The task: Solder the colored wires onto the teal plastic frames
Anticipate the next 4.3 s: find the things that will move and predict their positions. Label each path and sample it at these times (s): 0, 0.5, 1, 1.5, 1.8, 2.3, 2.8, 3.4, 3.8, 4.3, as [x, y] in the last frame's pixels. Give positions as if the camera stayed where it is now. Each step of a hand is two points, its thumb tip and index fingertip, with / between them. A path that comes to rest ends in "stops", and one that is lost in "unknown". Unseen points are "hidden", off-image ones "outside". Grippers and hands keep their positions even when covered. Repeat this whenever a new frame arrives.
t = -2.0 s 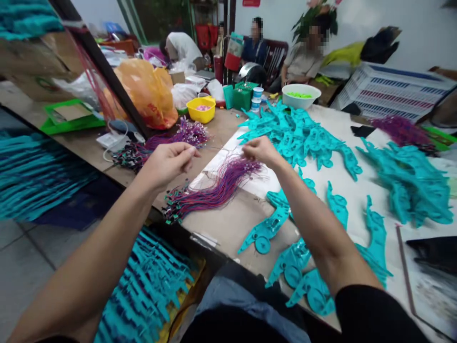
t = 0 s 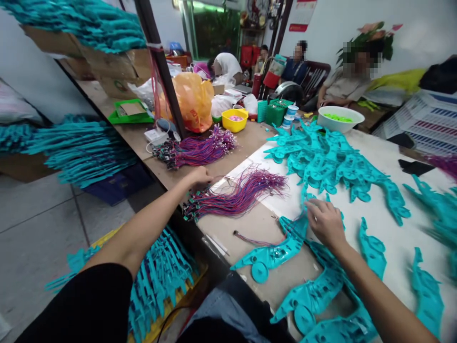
red and blue wire harness: [227, 178] [234, 180] [249, 134] [301, 204] [325, 273] [301, 298] stops
red and blue wire harness: hidden hidden hidden hidden hidden hidden [225, 174] [244, 144] [251, 151] [283, 154]
left hand: [212, 178]/[210, 179] [209, 183]/[203, 184] [242, 118]/[241, 126] [262, 217]/[260, 219] [299, 307]/[303, 296] [221, 192]/[227, 192] [204, 168]/[202, 171] [222, 145]/[217, 151] [235, 156]/[231, 161] [262, 156]/[257, 163]
right hand: [308, 208]/[304, 203] [272, 193]/[267, 191] [244, 155]/[245, 151] [332, 182]/[328, 180] [349, 232]/[338, 225] [345, 236]/[333, 228] [292, 194]/[285, 191] [263, 139]/[258, 145] [267, 141]/[271, 147] [315, 136]/[309, 139]

